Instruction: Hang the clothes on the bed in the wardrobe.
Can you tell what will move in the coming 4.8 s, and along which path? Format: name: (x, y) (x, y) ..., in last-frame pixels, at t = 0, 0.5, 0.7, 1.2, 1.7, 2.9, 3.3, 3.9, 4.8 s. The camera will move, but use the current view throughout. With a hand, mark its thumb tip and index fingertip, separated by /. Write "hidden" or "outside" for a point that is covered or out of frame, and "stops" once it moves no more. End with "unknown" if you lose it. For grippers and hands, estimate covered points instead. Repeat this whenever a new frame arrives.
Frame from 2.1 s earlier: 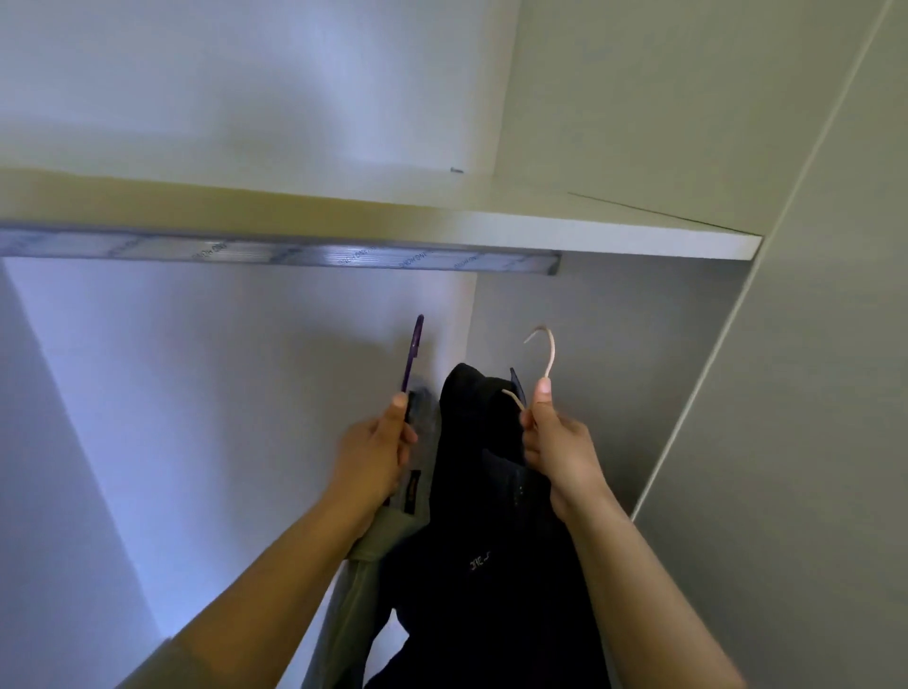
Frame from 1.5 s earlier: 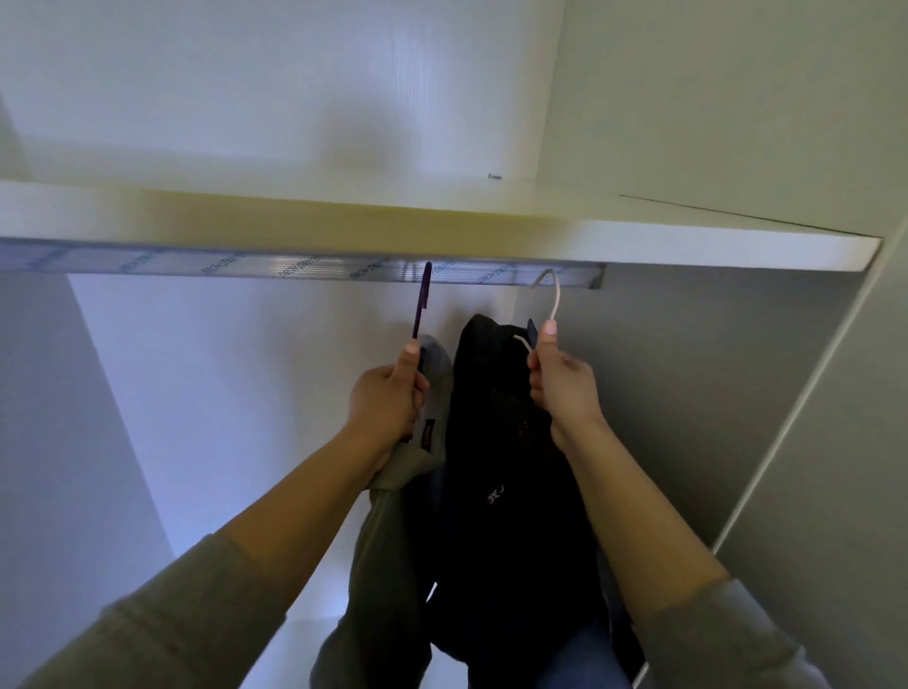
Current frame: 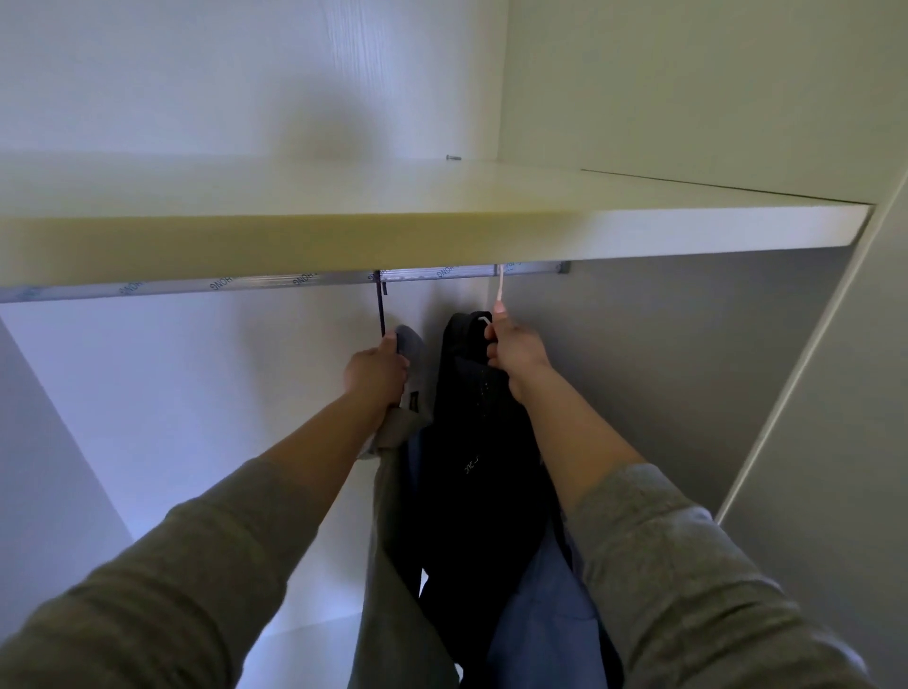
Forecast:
grey collared shirt on dark hanger: (394, 547) (404, 556) (400, 579) (400, 579) (400, 579) hidden hidden hidden hidden
dark navy jacket on pale hanger: (504, 519) (498, 524) (495, 531) (504, 582) (504, 582) hidden hidden hidden hidden
left hand: (392, 333)/(406, 364) (400, 371)/(383, 363) (395, 387)/(379, 372) (354, 478)/(351, 463) (258, 661)/(258, 621) unknown
right hand: (497, 304)/(490, 337) (501, 339)/(506, 329) (499, 374)/(482, 363) (446, 490)/(425, 483) (388, 616)/(361, 618) unknown

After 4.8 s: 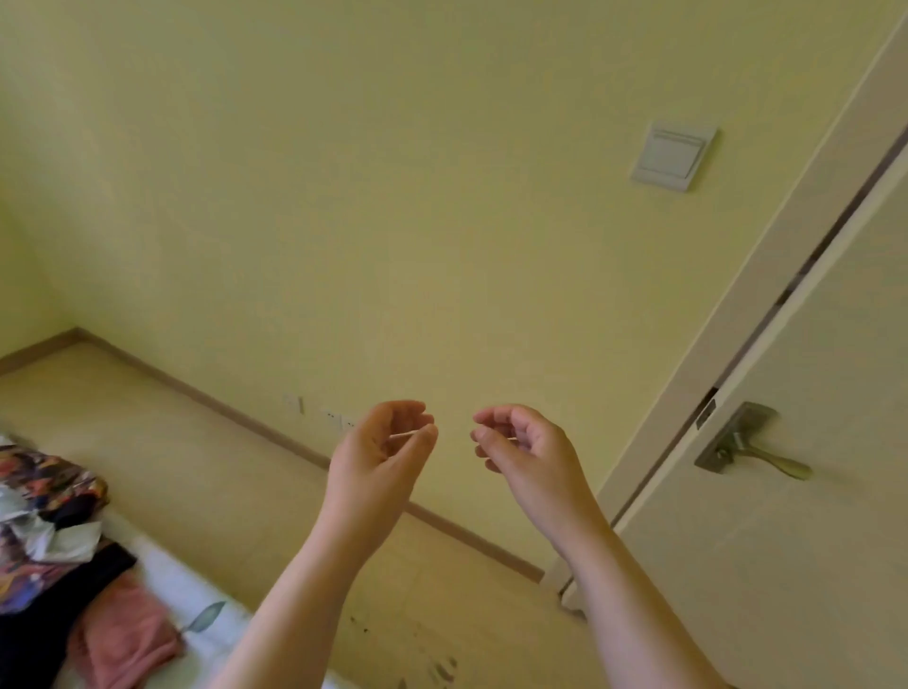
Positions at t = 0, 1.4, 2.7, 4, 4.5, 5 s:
left hand: (430, 425)/(428, 407) (348, 242)/(342, 232) outside outside outside outside
right hand: (478, 427)/(474, 422) (366, 230)/(361, 229) (22, 263)/(12, 264) outside outside outside

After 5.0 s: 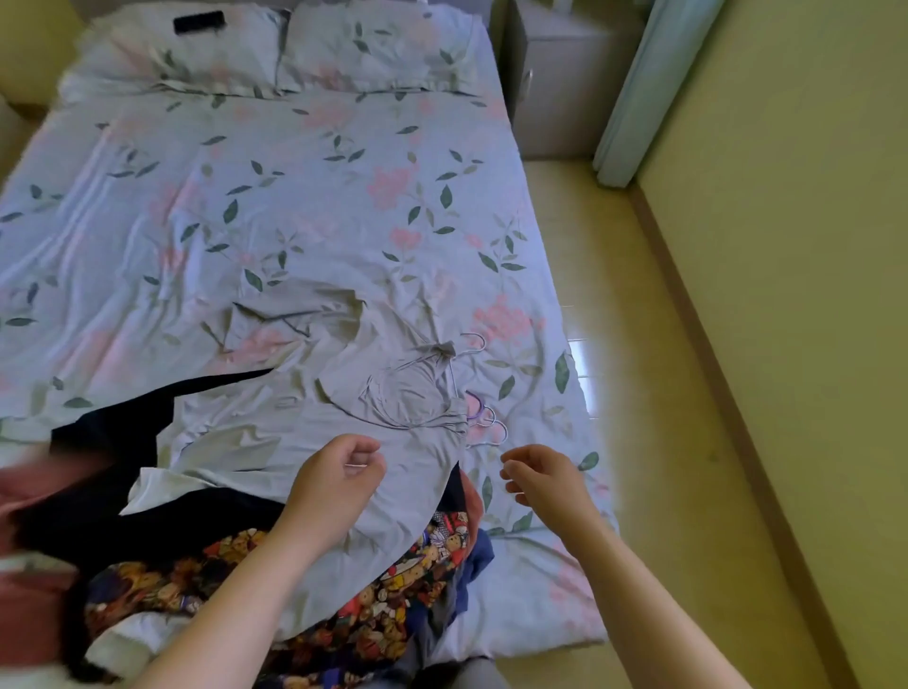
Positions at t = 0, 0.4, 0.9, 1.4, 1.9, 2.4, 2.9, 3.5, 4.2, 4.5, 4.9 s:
light grey top on white hanger: (305, 426) (305, 426) (305, 426) (319, 424) (299, 422) (296, 444) (280, 455) (238, 518) outside outside outside
black bear-print top on purple hanger: (333, 590) (333, 590) (333, 590) (333, 590) (333, 590) (418, 543) (413, 524) (323, 514) outside outside hidden
left hand: (382, 455)/(382, 444) (392, 430)/(393, 424) (399, 418)/(400, 413) (400, 390)/(402, 386) (376, 368)/(388, 370) (361, 393)/(374, 397) (348, 408)/(364, 413) (164, 401)/(196, 404) unknown
right hand: (511, 467)/(502, 464) (483, 442)/(480, 455) (462, 427)/(461, 434) (450, 374)/(449, 387) (395, 410)/(392, 425) (459, 467)/(461, 470) (437, 451)/(443, 454) (327, 385)/(317, 400) unknown

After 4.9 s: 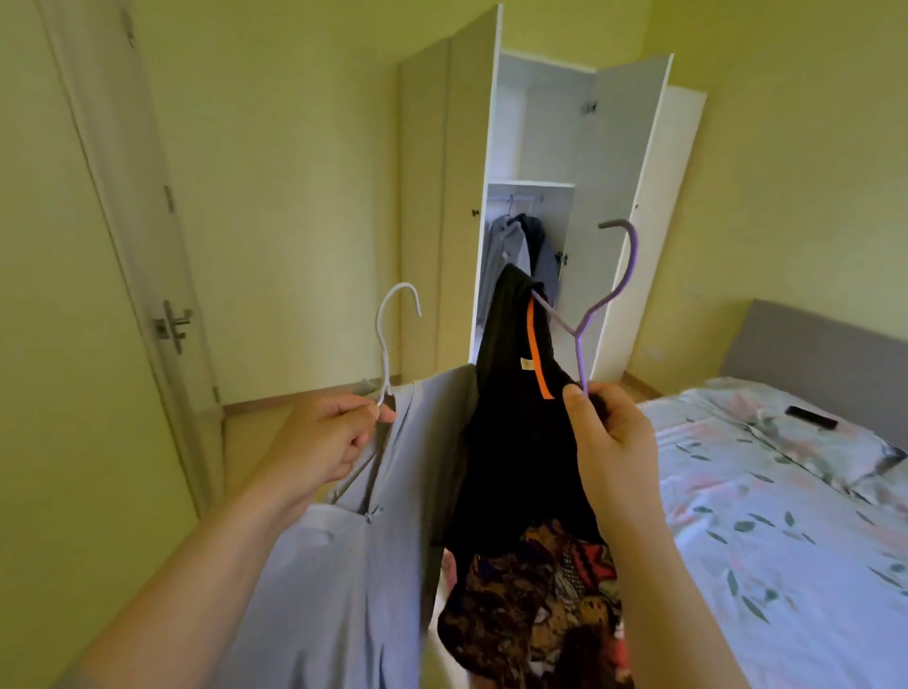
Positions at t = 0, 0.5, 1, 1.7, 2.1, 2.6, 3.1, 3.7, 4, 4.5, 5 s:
light grey top on white hanger: (362, 554) (308, 492) (291, 436) (288, 358) (320, 341) (351, 319) (381, 303) (425, 300) (441, 280) (464, 273) (513, 286)
black bear-print top on purple hanger: (528, 519) (393, 426) (352, 364) (331, 329) (357, 305) (371, 288) (390, 273) (432, 281) (445, 268) (468, 255) (521, 255)
left hand: (372, 409)/(392, 420) (330, 367)/(347, 379) (321, 328)/(333, 334) (292, 277)/(299, 280) (323, 273)/(329, 276) (360, 275)/(364, 277) (400, 275)/(402, 278) (446, 281)/(449, 282) (467, 271)/(468, 271) (494, 268)/(497, 269) (527, 270)/(533, 271)
right hand: (570, 389)/(564, 415) (387, 345)/(403, 355) (346, 314)/(354, 321) (361, 306)/(368, 312) (379, 288)/(381, 298) (413, 282)/(408, 295) (437, 272)/(430, 282) (476, 284)/(467, 287) (487, 271)/(479, 272) (509, 252)/(498, 260) (555, 254)/(547, 263)

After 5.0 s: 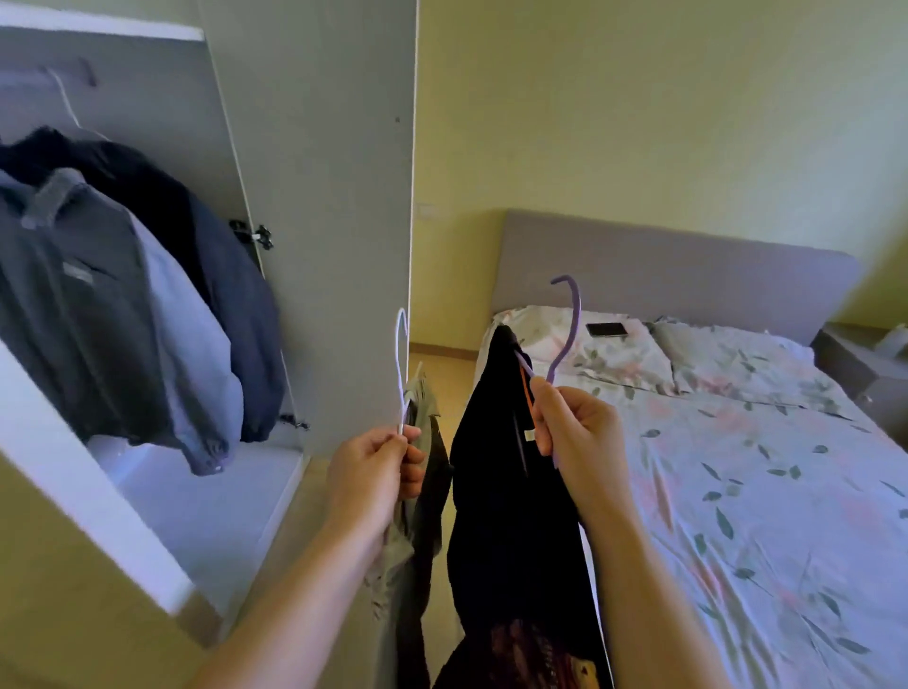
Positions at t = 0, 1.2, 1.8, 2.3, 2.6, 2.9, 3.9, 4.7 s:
light grey top on white hanger: (404, 547) (354, 400) (315, 346) (288, 306) (275, 316) (243, 355) (44, 332) (48, 232)
black bear-print top on purple hanger: (522, 533) (426, 359) (374, 309) (342, 264) (338, 262) (294, 297) (100, 197) (115, 118)
left hand: (394, 440)/(420, 436) (327, 336)/(342, 333) (279, 288)/(299, 283) (252, 266)/(269, 265) (217, 282)/(238, 291) (174, 328)/(194, 324) outside outside
right hand: (536, 378)/(537, 432) (416, 286)/(409, 297) (360, 248)/(359, 259) (312, 231)/(312, 237) (278, 245)/(281, 249) (236, 287)/(238, 291) (22, 193)/(17, 202) outside

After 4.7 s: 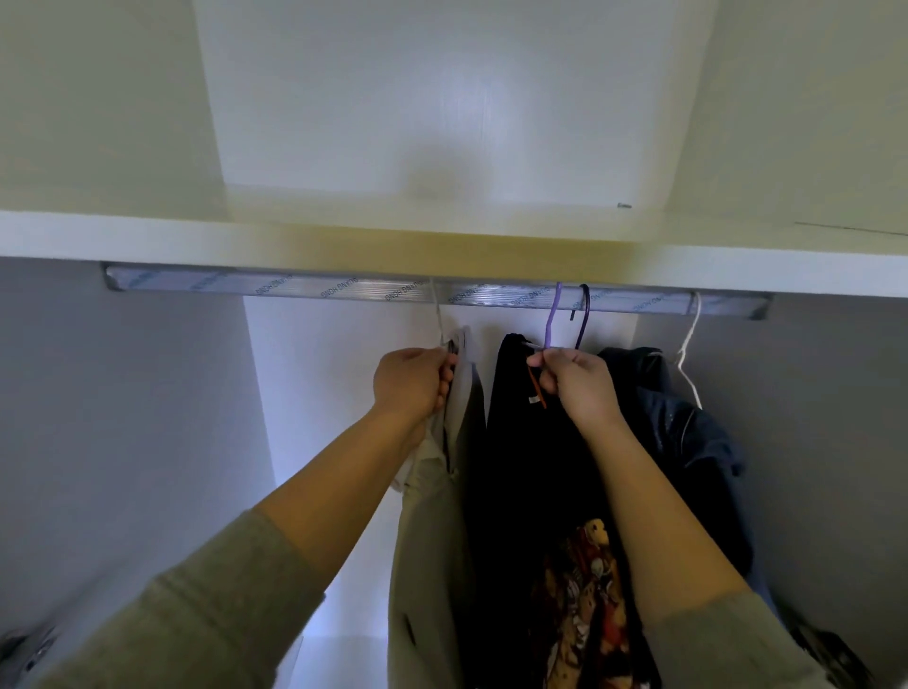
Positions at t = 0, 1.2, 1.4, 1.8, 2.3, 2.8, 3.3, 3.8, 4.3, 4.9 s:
light grey top on white hanger: (433, 526) (430, 511) (437, 528) (445, 564) outside outside outside hidden hidden hidden
black bear-print top on purple hanger: (546, 526) (548, 483) (557, 486) outside outside outside outside hidden hidden hidden
left hand: (444, 353)/(457, 365) (442, 377)/(452, 393) (448, 385)/(457, 399) (452, 402)/(443, 392) (328, 611)/(322, 570) outside unknown
right hand: (547, 353)/(527, 364) (548, 364)/(529, 377) (567, 367)/(571, 367) (573, 377)/(574, 376) (470, 571)/(460, 545) outside outside unknown

